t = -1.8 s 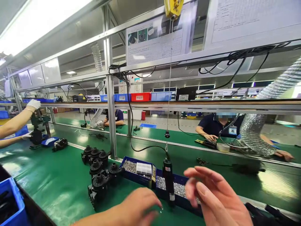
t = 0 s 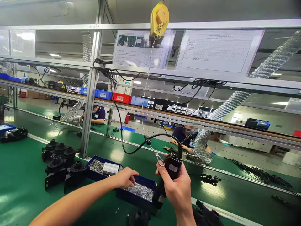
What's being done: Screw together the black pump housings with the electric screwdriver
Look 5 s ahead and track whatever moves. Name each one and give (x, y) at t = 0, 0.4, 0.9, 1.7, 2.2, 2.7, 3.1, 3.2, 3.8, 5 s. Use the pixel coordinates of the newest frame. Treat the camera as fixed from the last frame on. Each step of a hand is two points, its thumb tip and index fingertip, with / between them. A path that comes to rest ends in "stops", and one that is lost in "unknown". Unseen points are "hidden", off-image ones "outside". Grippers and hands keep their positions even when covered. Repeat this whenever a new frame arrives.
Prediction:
black electric screwdriver: (167, 178) (156, 177) (148, 175) (145, 175) (146, 175) (146, 175) (147, 176) (147, 176) (144, 176) (136, 182)
black pump housing: (139, 219) (139, 219) (139, 219) (139, 219) (139, 219) (139, 219) (139, 219) (139, 219) (139, 219) outside
left hand: (132, 191)/(139, 177) (116, 211)/(129, 196) (119, 210)/(128, 200) (121, 217)/(127, 205) (118, 218)/(129, 202) (120, 213)/(129, 209) (122, 217)/(128, 210) (125, 218)/(126, 210) (128, 216)/(124, 207) outside/(126, 209)
right hand: (159, 160)/(163, 161) (147, 162)/(152, 160) (141, 163)/(147, 159) (139, 163)/(145, 160) (141, 165)/(146, 160) (140, 166)/(145, 160) (141, 166)/(146, 161) (141, 166)/(147, 161) (140, 165)/(146, 161) (132, 175)/(136, 173)

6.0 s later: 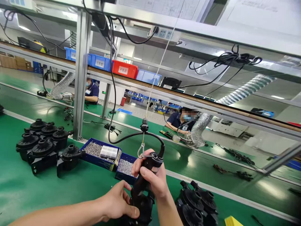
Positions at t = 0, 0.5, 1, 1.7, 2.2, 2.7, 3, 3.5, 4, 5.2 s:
black electric screwdriver: (146, 175) (145, 174) (148, 176) (151, 172) (152, 171) (151, 171) (150, 171) (148, 174) (148, 174) (150, 173)
right hand: (142, 169)/(143, 160) (140, 171)/(144, 165) (142, 175)/(144, 167) (138, 163)/(141, 158) (138, 158)/(143, 157) (137, 158)/(143, 158) (136, 158)/(142, 159) (133, 159)/(140, 160) (134, 159)/(140, 160) (143, 159)/(147, 159)

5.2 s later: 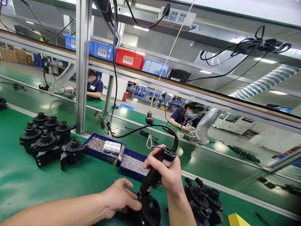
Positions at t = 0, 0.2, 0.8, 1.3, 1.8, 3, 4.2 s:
black pump housing: (146, 211) (147, 212) (147, 209) (148, 207) (149, 203) stops
left hand: (140, 208)/(131, 186) (144, 215)/(134, 189) (141, 213)/(133, 188) (142, 212)/(133, 189) (144, 209)/(131, 187) (119, 181)/(125, 177) (126, 197)/(128, 202)
right hand: (149, 156)/(154, 156) (151, 157)/(155, 156) (153, 159)/(156, 159) (155, 166)/(157, 163) (154, 170)/(154, 161) (142, 159)/(146, 157) (149, 152)/(154, 154)

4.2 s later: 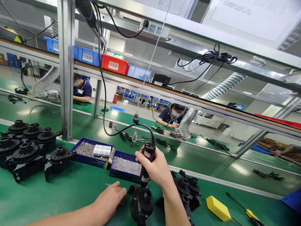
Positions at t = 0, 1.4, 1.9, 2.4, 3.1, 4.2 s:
black electric screwdriver: (147, 163) (148, 162) (152, 164) (156, 166) (155, 175) (148, 175)
black pump housing: (142, 203) (142, 203) (143, 203) (144, 202) (140, 210) (139, 210)

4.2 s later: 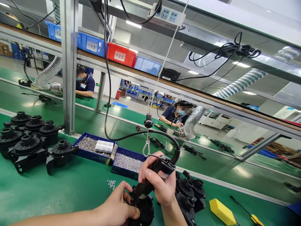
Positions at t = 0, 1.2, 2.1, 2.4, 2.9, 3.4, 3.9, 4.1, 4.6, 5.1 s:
black electric screwdriver: (154, 178) (154, 179) (154, 170) (154, 171) (153, 170) (154, 171) (155, 173) (156, 173) (158, 179) (150, 177)
left hand: (136, 215)/(130, 194) (117, 182)/(120, 174) (109, 189)/(116, 182) (127, 206)/(125, 193) (132, 205)/(126, 192) (130, 213)/(127, 188) (138, 216)/(128, 190) (138, 215)/(129, 190) (136, 214)/(130, 184) (137, 214)/(130, 185)
right hand: (148, 168)/(151, 165) (145, 172)/(150, 165) (146, 154)/(150, 156) (144, 155)/(149, 156) (143, 155)/(147, 156) (144, 157)/(146, 159) (145, 161)/(148, 160) (148, 163)/(151, 161) (155, 167)/(159, 165) (144, 165)/(148, 163)

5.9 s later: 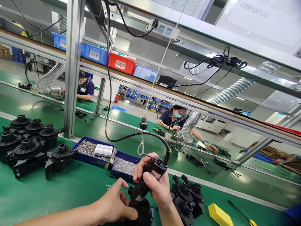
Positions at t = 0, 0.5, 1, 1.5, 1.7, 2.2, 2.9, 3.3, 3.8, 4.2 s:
left hand: (135, 217)/(127, 190) (139, 220)/(129, 193) (137, 218)/(128, 190) (137, 217)/(128, 190) (136, 217)/(128, 191) (138, 217)/(129, 191) (138, 217)/(129, 192) (138, 218)/(128, 190) (137, 218)/(128, 189) (140, 222)/(130, 184)
right hand: (146, 172)/(146, 162) (163, 171)/(139, 163) (149, 177)/(139, 163) (149, 172)/(141, 162) (150, 174)/(141, 164) (146, 173)/(141, 165) (162, 173)/(140, 159) (140, 176)/(141, 171) (143, 178)/(144, 172) (144, 180)/(144, 173)

